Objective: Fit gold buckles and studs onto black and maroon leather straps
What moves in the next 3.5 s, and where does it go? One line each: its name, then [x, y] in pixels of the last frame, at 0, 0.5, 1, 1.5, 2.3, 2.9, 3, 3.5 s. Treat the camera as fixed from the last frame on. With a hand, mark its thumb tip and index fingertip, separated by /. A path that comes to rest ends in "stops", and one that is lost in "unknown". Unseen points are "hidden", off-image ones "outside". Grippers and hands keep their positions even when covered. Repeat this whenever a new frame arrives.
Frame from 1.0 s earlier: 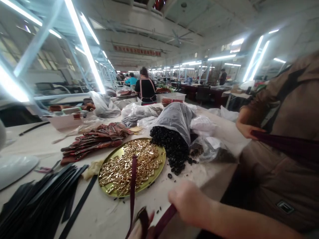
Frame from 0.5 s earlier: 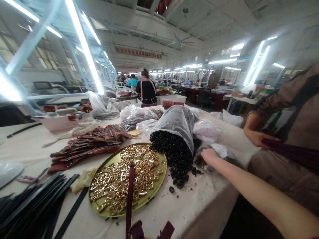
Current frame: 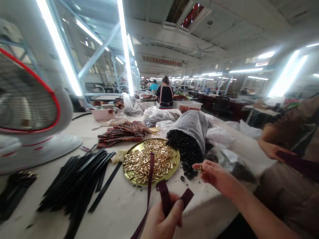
maroon leather strap: [163, 194] [158, 217] [155, 217] [162, 201] [165, 221] [165, 227] [169, 214] [169, 202]
small gold buckle: [201, 170] [181, 216] [175, 223] outside outside hidden hidden hidden
left hand: [184, 198]/[181, 205] [180, 214]/[175, 223] [172, 214]/[167, 197] [159, 206]/[162, 184] [167, 231]/[165, 204] [173, 231]/[164, 231] [170, 218]/[164, 224] [170, 208]/[164, 213]
right hand: [202, 164]/[202, 169] [183, 214]/[182, 210] [177, 217]/[171, 206] [169, 197]/[170, 209] [178, 210]/[174, 209] [184, 232]/[172, 229] [175, 213]/[166, 208] outside

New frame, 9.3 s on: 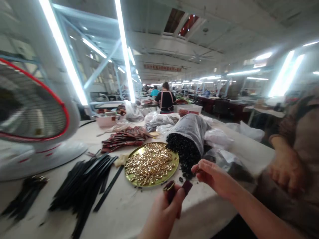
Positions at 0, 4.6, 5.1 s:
maroon leather strap: [172, 192] outside outside
right hand: [199, 163]/[199, 170] outside/[139, 225] [250, 230]/[243, 224]

